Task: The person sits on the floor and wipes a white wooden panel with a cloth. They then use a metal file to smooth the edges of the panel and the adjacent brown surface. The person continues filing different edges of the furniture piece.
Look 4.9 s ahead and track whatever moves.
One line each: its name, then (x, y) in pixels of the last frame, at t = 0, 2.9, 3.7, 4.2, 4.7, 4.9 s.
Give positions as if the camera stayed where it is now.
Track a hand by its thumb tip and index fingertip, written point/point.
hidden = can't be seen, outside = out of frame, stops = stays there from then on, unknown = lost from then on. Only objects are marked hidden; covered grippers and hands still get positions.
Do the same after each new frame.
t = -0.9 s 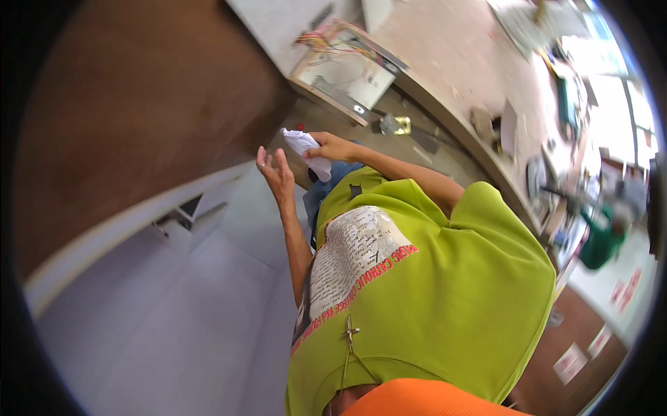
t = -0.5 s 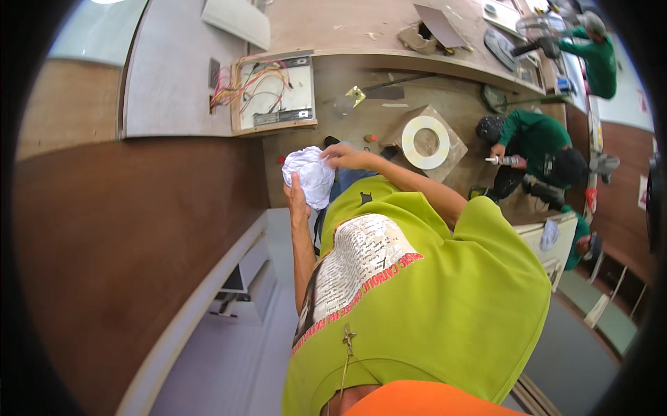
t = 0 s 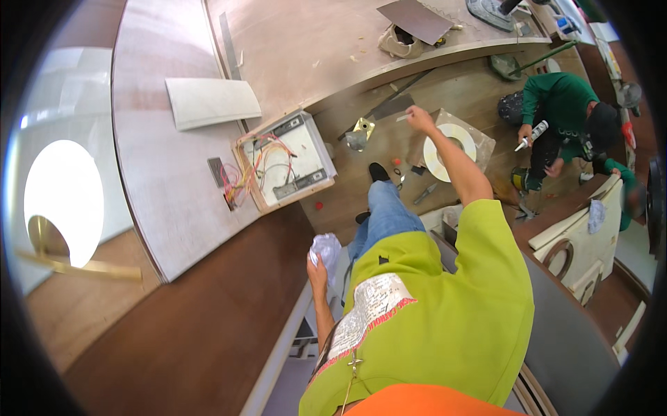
white cloth: (326, 255) (324, 176) (400, 196) (406, 203) stops
white laminate panel with brown back: (415, 20) hidden hidden hidden (416, 89) (398, 112)
left hand: (318, 253)/(315, 247) (305, 180)/(297, 173) (407, 182)/(406, 180) (418, 185)/(415, 174) (388, 189)/(366, 162) (373, 197)/(349, 165)
right hand: (407, 117)/(407, 110) (425, 167)/(438, 153) unknown

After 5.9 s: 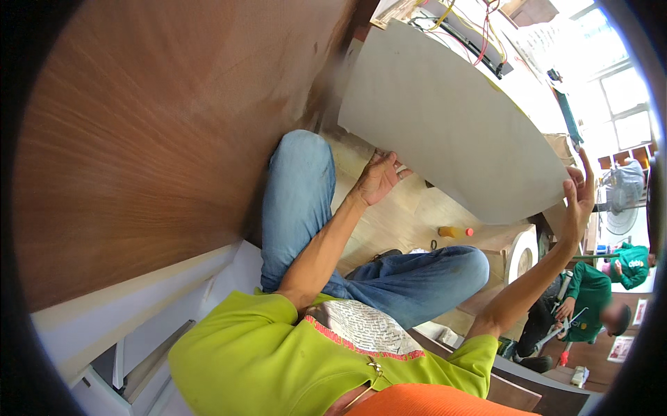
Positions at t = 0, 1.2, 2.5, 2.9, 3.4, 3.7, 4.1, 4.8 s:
white laminate panel with brown back: (448, 125) (429, 116) stops
left hand: (393, 153)/(398, 138) (388, 142)/(371, 137) (390, 138)/(373, 135) (389, 134)/(372, 132) (389, 131)/(373, 129) (389, 131)/(372, 129) (389, 131)/(371, 128) (389, 128)/(374, 123)
right hand: (562, 178)/(572, 153) (448, 90)/(453, 71) (446, 82)/(450, 66) stops

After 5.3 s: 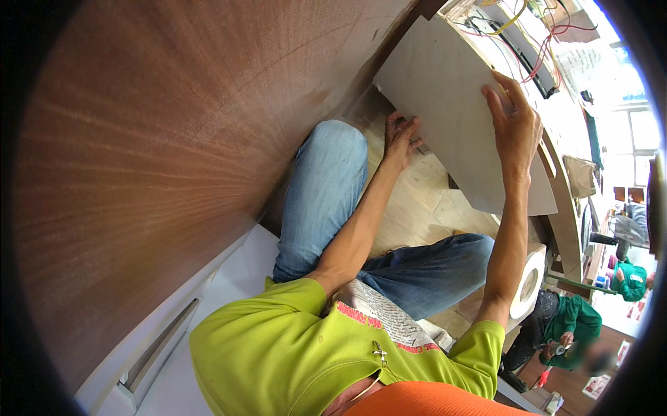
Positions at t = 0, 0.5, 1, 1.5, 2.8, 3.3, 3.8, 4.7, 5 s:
left hand: (419, 120)/(402, 113) (419, 120)/(402, 112) (418, 120)/(401, 111) (420, 118)/(402, 111) (421, 114)/(400, 105) (418, 115)/(396, 110) (419, 106)/(392, 86) (448, 64)/(428, 27) (446, 65)/(434, 25)

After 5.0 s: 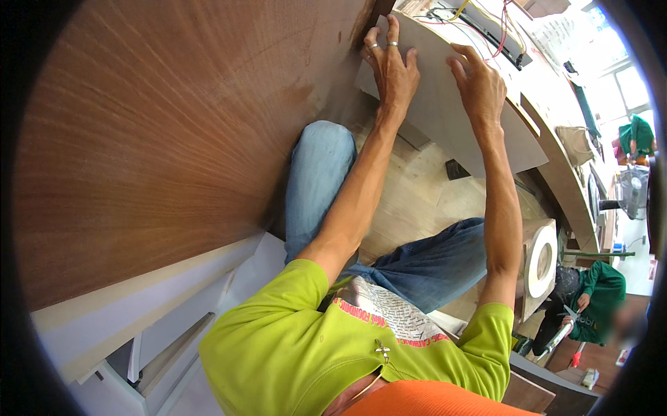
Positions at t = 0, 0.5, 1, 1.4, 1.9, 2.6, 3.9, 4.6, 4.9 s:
white laminate panel with brown back: (444, 95) (442, 96) (441, 91) (444, 99) (446, 96) (450, 96) (441, 103) (462, 104) (462, 104)
left hand: (412, 55)/(391, 20) (410, 83)/(371, 64) (408, 94)/(371, 84) (409, 102)/(388, 99) (401, 104)/(386, 99) (404, 106)/(387, 98) (422, 117)/(392, 111) (419, 126)/(397, 118) (406, 146)/(403, 144)
right hand: (452, 61)/(457, 49) (454, 61)/(457, 48) (454, 60)/(458, 46) (458, 61)/(461, 48) (446, 65)/(452, 42) (466, 75)/(467, 56) (521, 119)/(535, 106) (464, 236)/(477, 239) (437, 259)/(445, 261)

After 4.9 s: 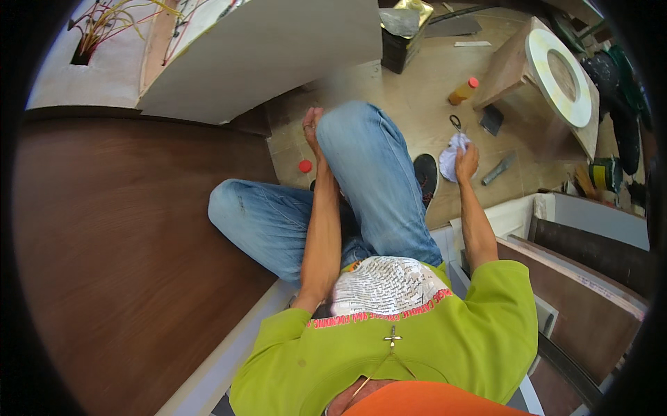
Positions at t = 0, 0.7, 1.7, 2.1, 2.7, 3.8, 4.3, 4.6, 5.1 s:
white cloth: (453, 157) (230, 63) (338, 51) (309, 25) (340, 29) (284, 45) (240, 56) (254, 79) (234, 88)
left hand: (315, 110)/(316, 107) (140, 65)/(127, 65) (144, 93)/(126, 91) (142, 100)/(126, 96) (148, 87)/(131, 85) (134, 103)/(120, 102) (128, 111)/(114, 109) (115, 121)/(101, 120) (113, 133)/(98, 136)
right hand: (457, 150)/(467, 145) (250, 80)/(237, 76) (328, 55)/(337, 50) (302, 42)/(300, 38) (331, 45)/(330, 39) (293, 67)/(273, 64) (261, 74)/(241, 74) (269, 88)/(251, 89) (248, 99)/(231, 98)

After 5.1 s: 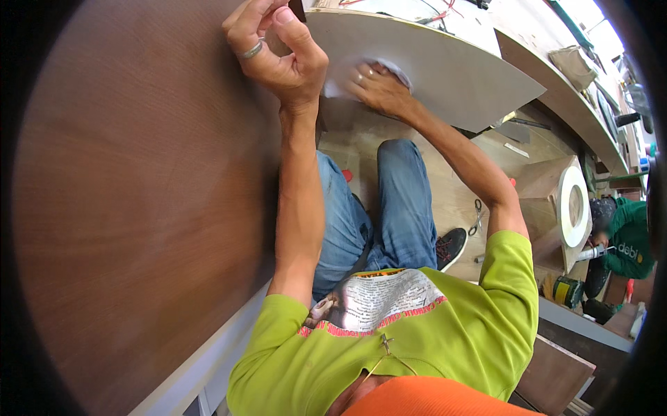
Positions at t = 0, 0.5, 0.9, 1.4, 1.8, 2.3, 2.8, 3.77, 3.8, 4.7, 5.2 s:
white cloth: (369, 76) (354, 59) (398, 81) (333, 50) (331, 27) (333, 41) (347, 102) (403, 106) (414, 107) (479, 74) (484, 76)
left hand: (280, 11)/outside (274, 14)/(257, 1) (281, 12)/outside (163, 124)/(126, 125) (199, 100)/(170, 92) (190, 105)/(158, 97) (202, 89)/(181, 79) (186, 83)/(172, 72) (185, 82)/(170, 71) (178, 84)/(161, 78) (175, 88)/(159, 83)
right hand: (357, 90)/(343, 78) (324, 76)/(315, 64) (384, 93)/(371, 81) (316, 74)/(304, 64) (311, 55)/(292, 43) (313, 64)/(301, 55) (336, 118)/(330, 111) (389, 120)/(376, 112) (405, 121)/(391, 112) (459, 85)/(451, 72) (462, 88)/(458, 78)

